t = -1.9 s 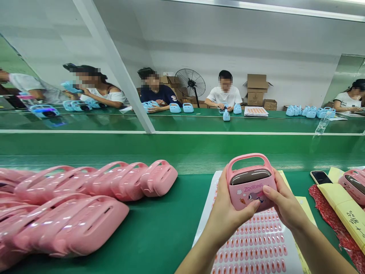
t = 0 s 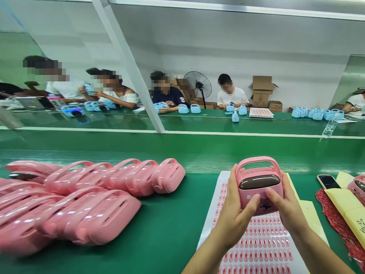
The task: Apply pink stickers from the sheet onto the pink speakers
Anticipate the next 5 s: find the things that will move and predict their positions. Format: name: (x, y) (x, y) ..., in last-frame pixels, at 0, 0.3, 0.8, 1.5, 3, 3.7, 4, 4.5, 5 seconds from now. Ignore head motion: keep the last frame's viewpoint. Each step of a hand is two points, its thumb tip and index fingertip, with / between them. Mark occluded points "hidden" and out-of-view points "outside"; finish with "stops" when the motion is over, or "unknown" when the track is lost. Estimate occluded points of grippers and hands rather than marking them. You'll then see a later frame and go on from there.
pink speaker with handle: (260, 189) (262, 188) (251, 196) (257, 192) (252, 190) (251, 191) (251, 190) (254, 192) (256, 190)
pink speaker with handle: (168, 176) (168, 176) (168, 176) (168, 176) (191, 183) (212, 188) (211, 188) (214, 190) (219, 192)
left hand: (255, 192)/(237, 165) (254, 190)/(243, 165) (247, 189)/(247, 183) (254, 206)/(249, 182) (188, 170)/(183, 165) (207, 179)/(202, 174) (204, 190)/(195, 178) (215, 192)/(207, 181) (216, 187)/(211, 183)
right hand: (265, 190)/(269, 170) (264, 186)/(268, 171) (248, 204)/(260, 187) (258, 192)/(263, 185) (258, 186)/(253, 183) (252, 192)/(257, 182) (253, 191)/(257, 182) (257, 190)/(260, 183) (260, 187)/(261, 181)

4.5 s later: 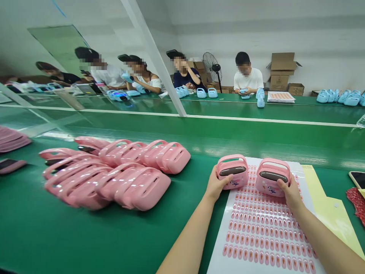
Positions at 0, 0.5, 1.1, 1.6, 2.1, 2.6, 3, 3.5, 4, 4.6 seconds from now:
pink speaker with handle: (273, 180) (275, 178) (272, 179) (271, 179) (271, 181) (271, 181) (270, 181) (267, 181) (266, 181) (264, 180)
pink speaker with handle: (233, 174) (238, 177) (231, 174) (198, 167) (198, 169) (195, 164) (200, 163) (189, 164) (190, 160) (191, 162)
left hand: (234, 176)/(225, 164) (235, 172)/(230, 166) (229, 169)/(222, 165) (202, 165)/(184, 167) (205, 174)/(184, 165) (187, 175)/(170, 165) (192, 146)/(192, 148) (190, 153)/(189, 148) (206, 157)/(197, 149) (258, 179)/(252, 170)
right hand: (277, 179)/(278, 171) (280, 176)/(280, 169) (277, 178)/(278, 170) (276, 178)/(276, 169) (274, 181)/(277, 172) (274, 182)/(276, 172) (272, 181)/(274, 172) (271, 181)/(272, 172) (269, 181)/(271, 170) (269, 188)/(269, 168)

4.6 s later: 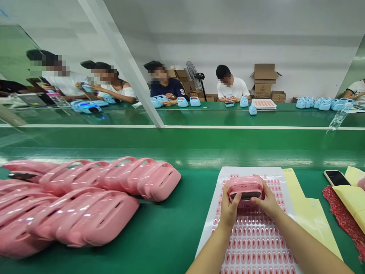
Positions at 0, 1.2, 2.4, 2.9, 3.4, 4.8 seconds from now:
left hand: (239, 192)/(234, 182) (242, 191)/(238, 181) (243, 188)/(242, 179) (245, 192)/(241, 180) (245, 190)/(243, 184) (250, 193)/(242, 182)
right hand: (251, 199)/(252, 178) (259, 187)/(255, 179) (258, 186)/(257, 178) (256, 189)/(257, 180) (256, 188)/(257, 182) (252, 193)/(255, 184)

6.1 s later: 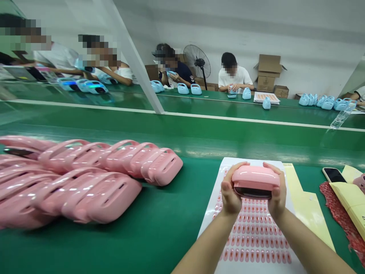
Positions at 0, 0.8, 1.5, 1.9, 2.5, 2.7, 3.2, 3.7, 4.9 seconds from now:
pink speaker with handle: (255, 182) (259, 177) (259, 174) (258, 169) (254, 164) (254, 165) (255, 164) (258, 170) (262, 159)
left hand: (221, 180)/(246, 167) (194, 198)/(246, 158) (197, 189)/(245, 154) (207, 182)/(246, 150) (258, 168)/(244, 142) (254, 164)/(242, 144) (248, 149)/(245, 146) (246, 149)/(241, 143) (262, 169)/(248, 140)
right hand: (277, 189)/(267, 166) (306, 193)/(273, 160) (302, 183)/(271, 154) (299, 175)/(269, 150) (291, 151)/(265, 142) (288, 151)/(264, 143) (276, 151)/(263, 141) (275, 148)/(263, 146) (264, 175)/(271, 138)

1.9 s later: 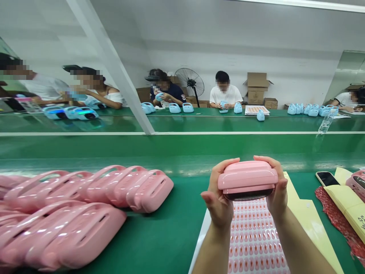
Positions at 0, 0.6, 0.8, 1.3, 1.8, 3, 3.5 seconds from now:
pink speaker with handle: (248, 180) (245, 176) (245, 177) (247, 176) (251, 182) (253, 170) (250, 169)
left hand: (196, 199)/(236, 164) (248, 179)/(234, 156) (244, 176)/(233, 158) (238, 163)/(237, 160) (237, 162)/(233, 156) (253, 181)/(238, 153) (252, 196)/(231, 153)
right hand: (286, 182)/(258, 161) (278, 160)/(255, 154) (275, 160)/(254, 154) (264, 161)/(254, 152) (265, 158)/(255, 158) (255, 186)/(261, 149) (259, 197)/(263, 147)

